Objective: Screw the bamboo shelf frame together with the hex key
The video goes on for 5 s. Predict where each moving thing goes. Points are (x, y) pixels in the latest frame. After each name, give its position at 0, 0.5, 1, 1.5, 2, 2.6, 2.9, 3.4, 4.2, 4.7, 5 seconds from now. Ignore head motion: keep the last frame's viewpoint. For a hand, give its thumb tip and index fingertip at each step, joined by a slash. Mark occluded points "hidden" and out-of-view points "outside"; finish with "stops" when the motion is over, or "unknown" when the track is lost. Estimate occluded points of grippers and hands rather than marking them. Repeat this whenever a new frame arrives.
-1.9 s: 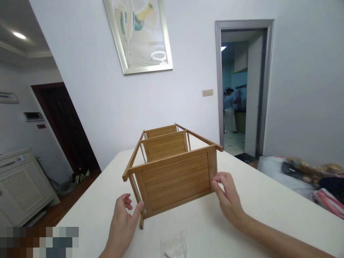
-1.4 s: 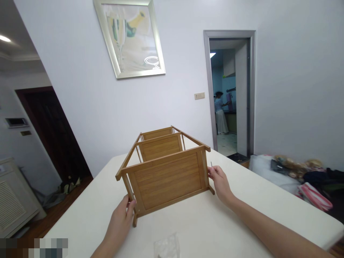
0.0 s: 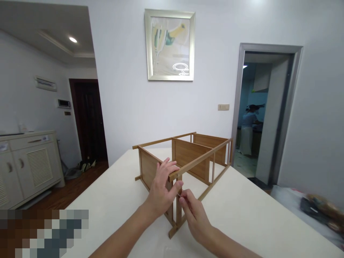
bamboo shelf frame: (185, 166) (181, 165) (180, 167) (179, 170) (180, 170) (181, 170) (182, 169) (180, 169) (179, 169) stops
silver hex key: (191, 194) (182, 174) (177, 180) (180, 187) (183, 189) (184, 193) (191, 185) (187, 186) (186, 189) (180, 189) (181, 188)
left hand: (180, 181)/(180, 169) (170, 176)/(172, 169) (167, 179)/(170, 172) (172, 183)/(175, 175) (176, 188)/(179, 180) (176, 188)/(180, 181) (178, 189)/(180, 181) (182, 190)/(179, 180) (178, 188)/(180, 186) stops
right hand: (182, 197)/(182, 204) (182, 178)/(180, 178) (183, 184)/(178, 179) (186, 192)/(181, 184) (189, 195)/(184, 187) (190, 198)/(184, 193) (197, 190)/(192, 185) (190, 186)/(189, 188) (186, 190)/(187, 191) (183, 192)/(181, 194) (185, 191)/(183, 193)

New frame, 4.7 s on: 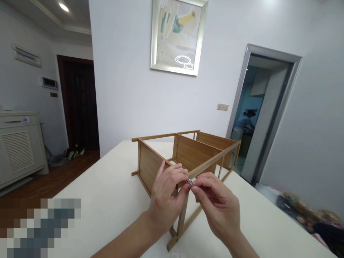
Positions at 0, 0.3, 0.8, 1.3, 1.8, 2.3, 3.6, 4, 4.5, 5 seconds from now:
silver hex key: (191, 183) (192, 182) (185, 191) (191, 178) (192, 177) (197, 178) (191, 188) (190, 188) (188, 192) (187, 193)
left hand: (187, 181)/(189, 180) (187, 181)/(189, 180) (185, 181)/(188, 177) (184, 180)/(184, 175) (184, 180)/(186, 175) (185, 180)/(185, 179) (182, 185)/(184, 175) (189, 193)/(185, 177) (186, 196)/(182, 178) (187, 206)/(178, 178)
right hand: (195, 186)/(192, 188) (196, 185)/(194, 187) (195, 191)/(187, 188) (193, 187)/(192, 177) (194, 185)/(194, 165) (202, 180)/(203, 166) (194, 195)/(191, 203) (192, 191)/(191, 201) (196, 196)/(189, 182) (197, 194)/(192, 181)

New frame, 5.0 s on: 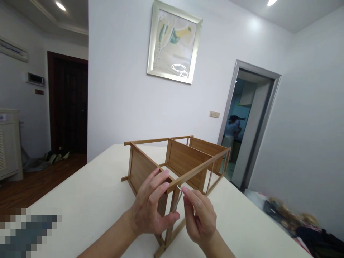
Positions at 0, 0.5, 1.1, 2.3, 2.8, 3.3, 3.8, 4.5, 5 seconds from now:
silver hex key: (178, 200) (175, 200) (174, 199) (173, 196) (182, 180) (186, 180) (184, 186) (184, 189) (180, 191)
left hand: (178, 214)/(169, 185) (172, 219)/(168, 181) (170, 214)/(167, 179) (171, 215)/(168, 179) (170, 205)/(170, 179) (170, 195)/(170, 178) (171, 193)/(175, 178) (172, 192)/(175, 179) (170, 190)/(174, 177)
right hand: (188, 200)/(184, 188) (182, 201)/(183, 188) (177, 201)/(181, 190) (179, 198)/(176, 193) (183, 185)/(185, 171) (186, 181)/(188, 166) (188, 181)/(190, 168) (187, 189)/(189, 183) (183, 194)/(183, 205)

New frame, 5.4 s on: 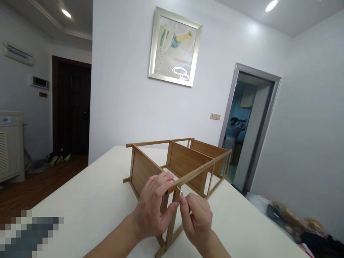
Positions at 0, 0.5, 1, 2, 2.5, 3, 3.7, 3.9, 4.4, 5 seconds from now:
silver hex key: (181, 193) (180, 197) (179, 197) (179, 193) (176, 200) (175, 199) (177, 193) (177, 191) (178, 189) (179, 188)
left hand: (173, 200)/(174, 182) (177, 208)/(174, 183) (178, 210)/(174, 182) (174, 221)/(173, 182) (172, 219)/(174, 182) (170, 215)/(174, 180) (171, 202)/(172, 178) (173, 196)/(173, 180) (175, 188)/(175, 184) (173, 185)/(178, 184)
right hand: (182, 198)/(185, 214) (181, 199)/(177, 215) (185, 198)/(181, 197) (184, 200)/(180, 190) (183, 201)/(181, 189) (183, 202)/(181, 189) (183, 202)/(183, 190) (183, 200)/(181, 190) (179, 191)/(177, 191) (181, 190)/(170, 177)

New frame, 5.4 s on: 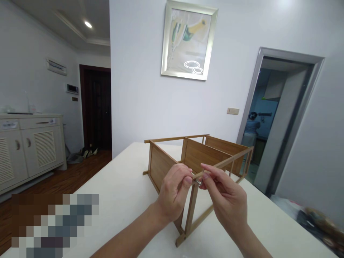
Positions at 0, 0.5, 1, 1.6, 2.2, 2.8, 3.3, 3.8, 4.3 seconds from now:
silver hex key: (199, 181) (203, 179) (205, 181) (203, 185) (200, 187) (199, 188) (198, 188) (196, 193) (194, 192)
left hand: (189, 177)/(196, 180) (189, 177)/(196, 181) (189, 177)/(196, 180) (188, 177)/(196, 180) (186, 177)/(196, 180) (197, 206)/(196, 178) (195, 215)/(193, 179) (192, 211)/(192, 179) (187, 205)/(192, 179)
right hand: (204, 176)/(201, 166) (211, 177)/(209, 165) (208, 184)/(210, 171) (206, 189)/(206, 184) (201, 193)/(205, 207) (196, 190)/(198, 213) (194, 187)/(191, 210) (194, 186)/(188, 206) (199, 183)/(187, 198)

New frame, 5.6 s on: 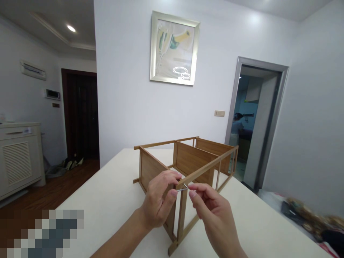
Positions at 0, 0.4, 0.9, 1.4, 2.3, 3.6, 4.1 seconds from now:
silver hex key: (183, 189) (184, 186) (186, 180) (187, 175) (186, 174) hidden hidden
left hand: (175, 191)/(181, 186) (176, 186)/(181, 185) (179, 179)/(180, 183) (175, 174)/(181, 181) (175, 178)/(180, 177) (160, 220)/(160, 226) (158, 220)/(159, 225)
right hand: (189, 190)/(187, 190) (188, 187)/(185, 186) (185, 185)/(183, 188) (188, 176)/(187, 170) (186, 175)/(185, 185) (183, 212)/(175, 210) (178, 215)/(173, 212)

